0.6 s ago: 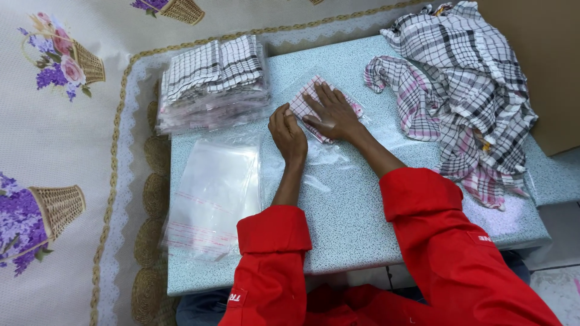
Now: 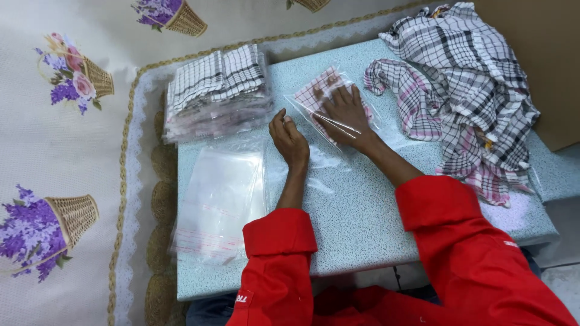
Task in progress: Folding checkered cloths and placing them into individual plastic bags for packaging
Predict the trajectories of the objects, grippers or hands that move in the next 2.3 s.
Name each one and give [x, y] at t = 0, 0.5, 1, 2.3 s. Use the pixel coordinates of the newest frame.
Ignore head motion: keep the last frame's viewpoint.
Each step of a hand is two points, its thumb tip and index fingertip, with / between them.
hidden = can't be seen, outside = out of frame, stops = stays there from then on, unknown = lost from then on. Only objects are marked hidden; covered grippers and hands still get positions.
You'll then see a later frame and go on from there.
folded pink checkered cloth: [332, 102] [350, 132] [338, 124] [332, 132]
clear plastic bag: [331, 109] [350, 138] [341, 133] [335, 143]
left hand: [287, 119]/[286, 111] [332, 125]/[328, 115] [315, 127]/[313, 113] [325, 134]/[312, 123]
right hand: [309, 118]/[316, 95] [329, 139]/[329, 118] [352, 166]/[344, 157] [345, 134]/[349, 121]

